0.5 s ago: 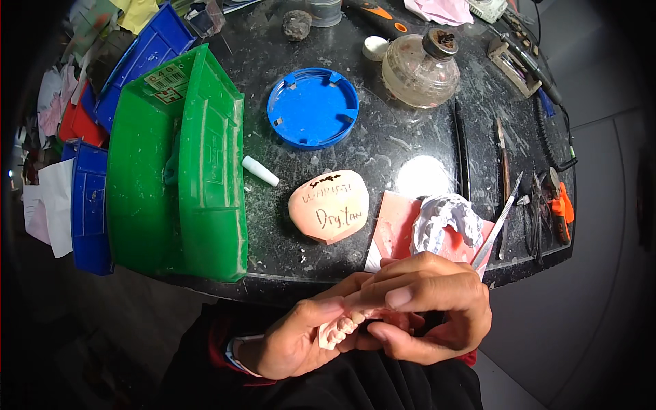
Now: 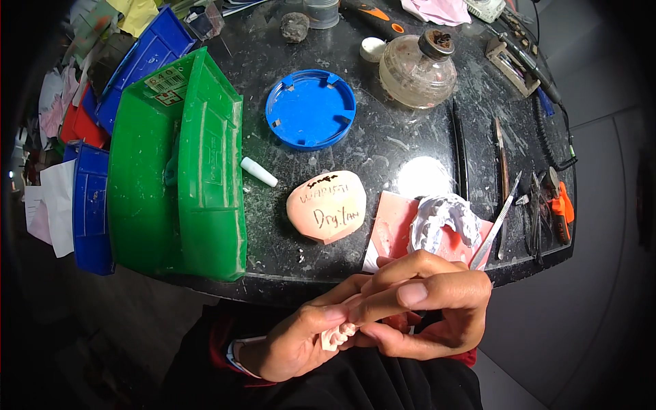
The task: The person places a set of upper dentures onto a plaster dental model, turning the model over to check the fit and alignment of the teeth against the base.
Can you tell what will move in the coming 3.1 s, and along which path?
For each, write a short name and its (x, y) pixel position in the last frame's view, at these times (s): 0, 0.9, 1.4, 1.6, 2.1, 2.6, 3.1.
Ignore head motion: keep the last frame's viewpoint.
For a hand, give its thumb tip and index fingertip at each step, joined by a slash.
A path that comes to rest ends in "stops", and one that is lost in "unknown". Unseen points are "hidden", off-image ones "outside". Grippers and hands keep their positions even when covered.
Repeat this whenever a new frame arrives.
pale pink plaster dental model with denture: (344, 330) (348, 329) (354, 312) (338, 309) (326, 307) (322, 288) (329, 297)
left hand: (337, 311)/(391, 280) (334, 316)/(390, 281) (324, 315)/(392, 276) (294, 329)/(354, 248) (347, 338)/(345, 272) (318, 268)/(350, 247) (358, 319)/(339, 287)
right hand: (366, 327)/(396, 287) (369, 326)/(393, 278) (443, 233)/(449, 211) (416, 220)/(421, 204) (402, 211)/(405, 198) (405, 201)/(407, 189) (554, 169)/(553, 166)

